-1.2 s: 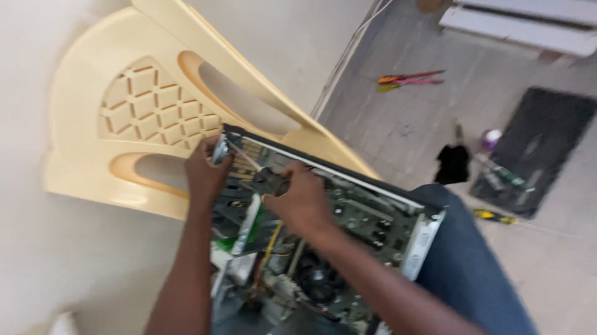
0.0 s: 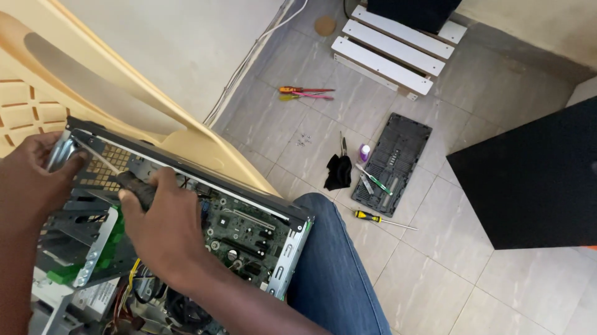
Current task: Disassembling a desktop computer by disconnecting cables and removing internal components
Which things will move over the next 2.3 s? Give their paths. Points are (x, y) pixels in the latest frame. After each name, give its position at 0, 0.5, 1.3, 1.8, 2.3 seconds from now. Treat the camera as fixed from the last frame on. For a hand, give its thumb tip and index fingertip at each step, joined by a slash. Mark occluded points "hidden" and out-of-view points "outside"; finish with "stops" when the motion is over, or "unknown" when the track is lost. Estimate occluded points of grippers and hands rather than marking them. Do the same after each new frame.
black-handled screwdriver: (121, 175) (133, 185) (106, 183) (149, 177) (115, 177)
open desktop computer case: (154, 261) (185, 263) (169, 268) (161, 268) (148, 258)
left hand: (83, 153)/(73, 137) (86, 158)/(56, 141) (54, 143)/(49, 117) (70, 145)/(68, 141) (45, 142)/(69, 126)
right hand: (122, 193)/(145, 193) (138, 179)/(143, 185) (130, 184)/(138, 187) (148, 198)/(172, 174) (142, 206)/(124, 182)

